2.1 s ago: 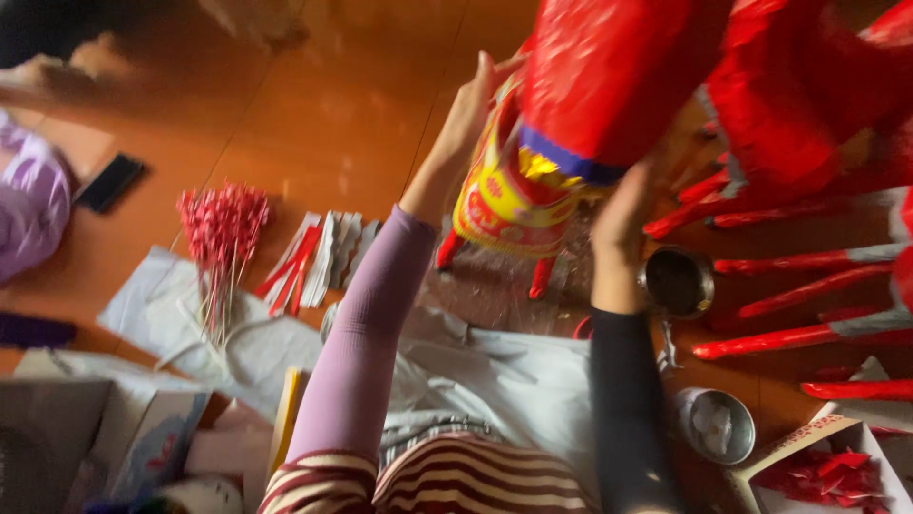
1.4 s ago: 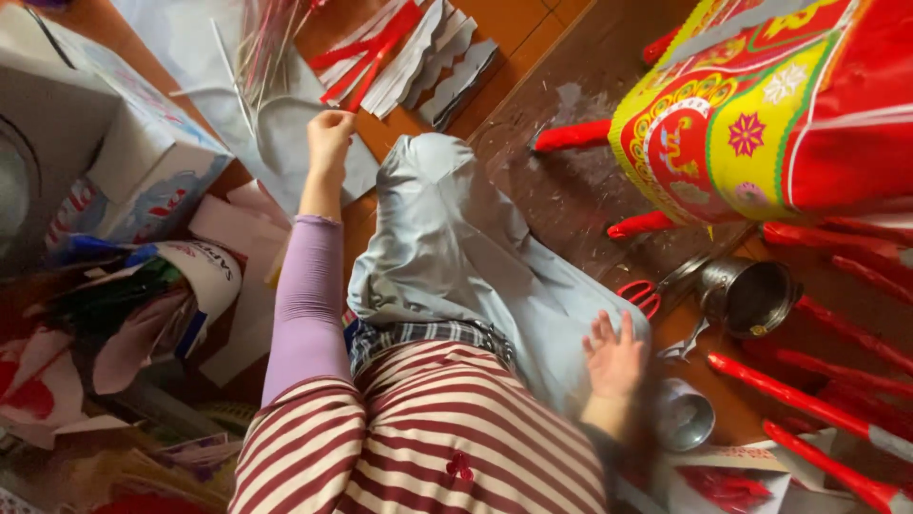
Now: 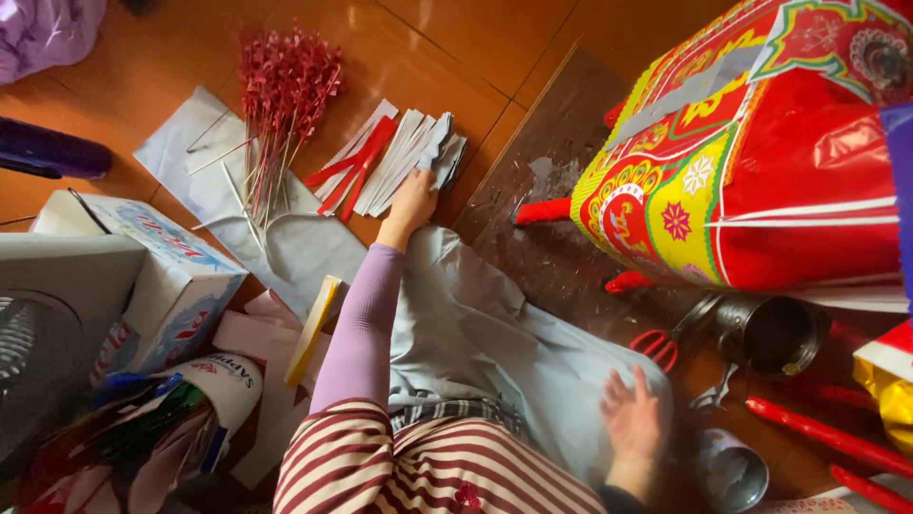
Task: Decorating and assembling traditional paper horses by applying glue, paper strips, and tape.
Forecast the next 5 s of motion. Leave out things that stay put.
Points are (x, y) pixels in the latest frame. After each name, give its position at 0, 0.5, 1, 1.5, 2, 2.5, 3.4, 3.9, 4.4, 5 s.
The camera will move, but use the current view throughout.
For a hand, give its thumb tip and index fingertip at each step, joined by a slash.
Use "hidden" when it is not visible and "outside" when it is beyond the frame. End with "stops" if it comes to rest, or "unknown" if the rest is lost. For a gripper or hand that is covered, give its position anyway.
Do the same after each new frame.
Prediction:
white fringed paper strip: hidden hidden hidden hidden hidden (344, 183) (477, 286) (562, 353) (562, 355) (568, 349)
left hand: (436, 191)/(432, 178) (427, 148)/(425, 144) (417, 139)/(413, 120) (403, 123)/(397, 113) (395, 127)/(389, 128) (331, 140)/(323, 140) (578, 376)/(574, 364) (563, 362)/(569, 353) (559, 343)/(565, 341) (559, 346)/(562, 342)
right hand: (658, 399)/(635, 364) (660, 389)/(634, 355) (659, 398)/(633, 366) (663, 397)/(638, 362) (665, 398)/(639, 362) (662, 405)/(640, 367) (561, 377)/(582, 349) (574, 365)/(595, 343) (572, 370)/(572, 350) (575, 362)/(579, 349)

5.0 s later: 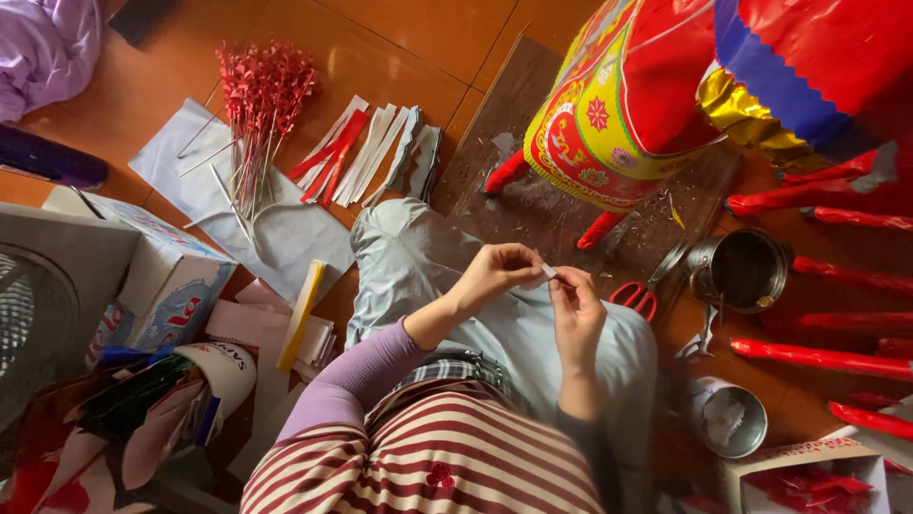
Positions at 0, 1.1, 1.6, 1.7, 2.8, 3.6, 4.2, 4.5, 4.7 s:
white fringed paper strip: (546, 271) (540, 269) (537, 282) (538, 283) hidden (545, 289) (540, 300) (545, 296) (546, 294)
left hand: (538, 270)/(541, 268) (536, 271)/(537, 269) (533, 273)/(537, 271) (534, 276)/(541, 273) (546, 301)/(548, 293) (545, 292)/(546, 291) (544, 290)/(543, 289) (539, 288)/(539, 288) (538, 286)/(537, 286)
right hand: (553, 281)/(556, 270) (565, 288)/(572, 283) (565, 289)/(570, 285) (561, 289)/(567, 285) (546, 299)/(556, 290) (550, 297)/(551, 295) (556, 299)/(554, 294) (562, 298)/(557, 292) (565, 295)/(555, 291)

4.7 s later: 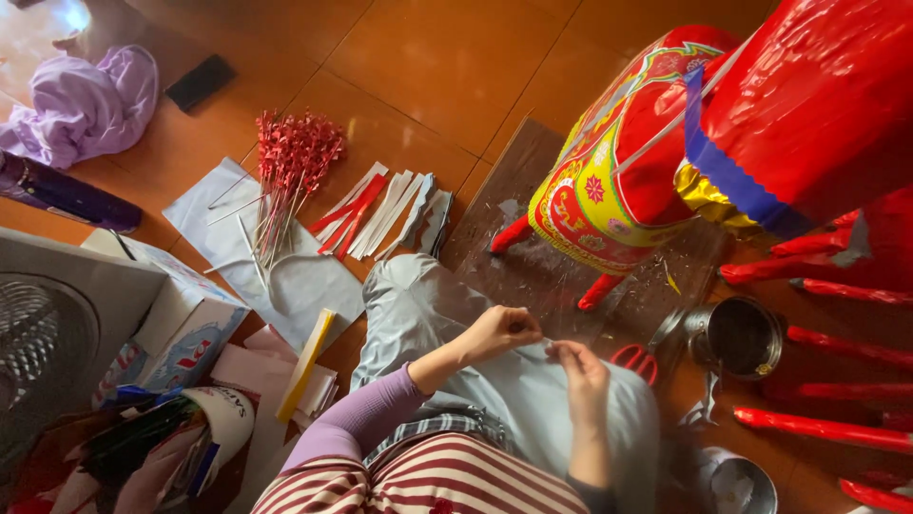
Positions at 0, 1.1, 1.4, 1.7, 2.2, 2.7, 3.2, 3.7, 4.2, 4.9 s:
white fringed paper strip: (545, 346) (554, 343) (554, 341) (555, 332) (560, 332) (565, 333) (559, 332) (580, 330) (583, 327) (566, 334)
white fringed paper strip: hidden (569, 346) (598, 362) (660, 356) (717, 347) (717, 344) (741, 324) (679, 319) (668, 323) (634, 325)
left hand: (537, 337)/(536, 337) (548, 341)/(550, 342) (540, 344)/(549, 338) (547, 333)/(549, 331) (545, 322)/(546, 321) (555, 319)/(548, 315) (549, 318)/(550, 319) (572, 322)/(576, 314) (594, 320)/(599, 319) (574, 329)/(583, 322)
right hand: (564, 347)/(554, 343) (567, 350)/(569, 344) (652, 358)/(659, 351) (722, 339)/(736, 337) (757, 326)/(760, 321) (752, 316)/(753, 310) (752, 302)/(750, 303) (693, 336)/(695, 324) (624, 331)/(620, 320) (612, 341)/(600, 326)

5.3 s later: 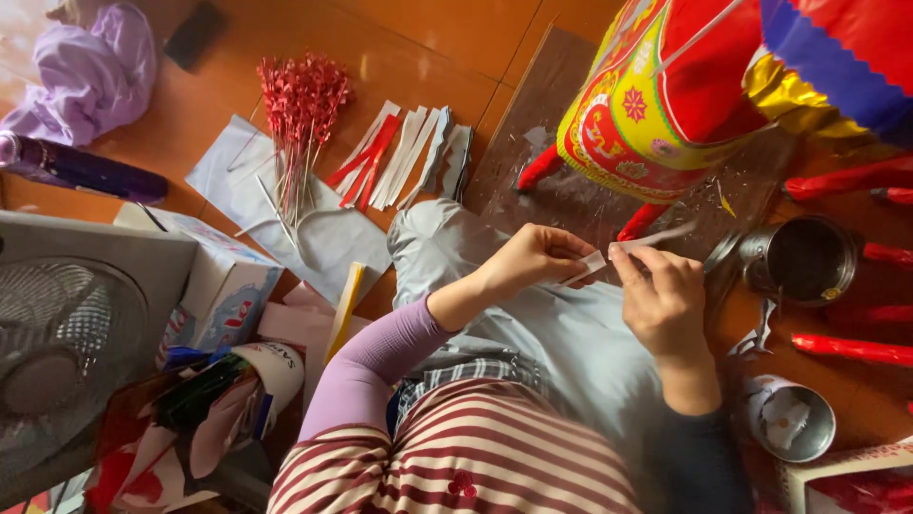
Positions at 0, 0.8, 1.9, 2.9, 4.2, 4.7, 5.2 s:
white fringed paper strip: (582, 268) (558, 230) (708, 16) (677, 155) (685, 165) (651, 161) (595, 205)
white fringed paper strip: (649, 240) (665, 269) (804, 167) (778, 180) (786, 201) (778, 137) (685, 136)
left hand: (583, 266)/(595, 259) (562, 215)/(576, 199) (704, 41)/outside (691, 74)/(773, 3) (688, 64)/(764, 9) (697, 150)/(684, 49) (590, 176)/(606, 115)
right hand: (621, 272)/(606, 252) (686, 267)/(674, 248) outside outside (904, 178)/outside (777, 193)/(815, 177) (662, 225)/(680, 218)

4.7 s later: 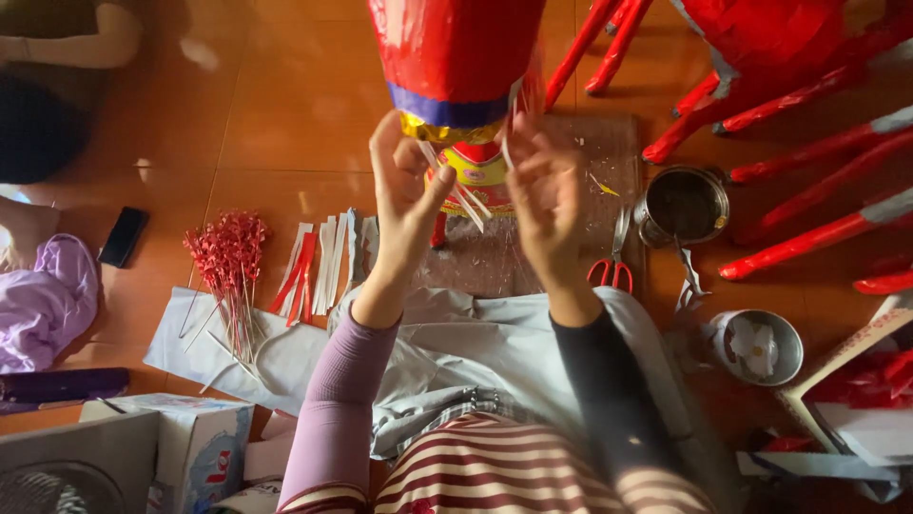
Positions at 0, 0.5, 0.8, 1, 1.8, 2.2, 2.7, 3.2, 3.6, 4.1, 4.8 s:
white fringed paper strip: (454, 183) (447, 226) stops
white fringed paper strip: (511, 131) (471, 155) (473, 166) (548, 191) (560, 217) (562, 178) stops
left hand: (447, 164)/(400, 107) (404, 212)/(382, 167) (413, 168)/(413, 150) (527, 129)/(516, 117) (531, 122)/(539, 118) (508, 150)/(515, 129) (584, 405)/(597, 395) (576, 430)/(598, 418) (571, 424)/(597, 412) (567, 425)/(596, 413) (615, 353)/(624, 334)
right hand: (515, 169)/(528, 148) (484, 225)/(489, 213) (495, 247)/(494, 233) (522, 273)/(519, 260) (574, 314)/(568, 307) (589, 314)/(585, 307) (670, 349)/(674, 360) (719, 374)/(731, 358) (757, 390)/(752, 395) (750, 357)/(750, 355) (670, 335)/(670, 333)

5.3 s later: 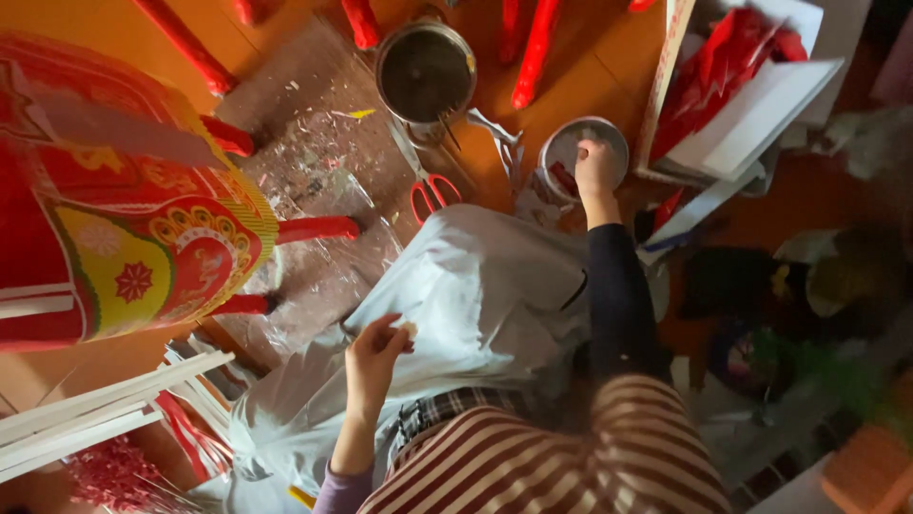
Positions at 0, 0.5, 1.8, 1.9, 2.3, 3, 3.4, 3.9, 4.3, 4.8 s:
small white paper cutout: (408, 330) (399, 324) hidden hidden (404, 330) (379, 321) (399, 344) (418, 364) (393, 336) (331, 311)
small white paper cutout: hidden hidden hidden hidden (603, 138) (396, 311) (438, 67) (430, 78) (416, 88) (305, 330)
left hand: (403, 329)/(401, 314) (394, 324)/(395, 315) (373, 304)/(369, 296) (375, 295)/(371, 284) (419, 341)/(415, 329) (389, 316)/(388, 316) (447, 374)/(450, 368) (417, 370)/(418, 357) (388, 346)/(388, 337) (327, 321)/(325, 302)
right hand: (582, 143)/(579, 141) (566, 130)/(569, 134) (620, 153)/(624, 155) (619, 152)/(621, 151) (599, 147)/(599, 136) (398, 313)/(396, 311) (438, 70)/(436, 63) (428, 66)/(428, 69) (427, 92)/(423, 89) (319, 322)/(299, 323)

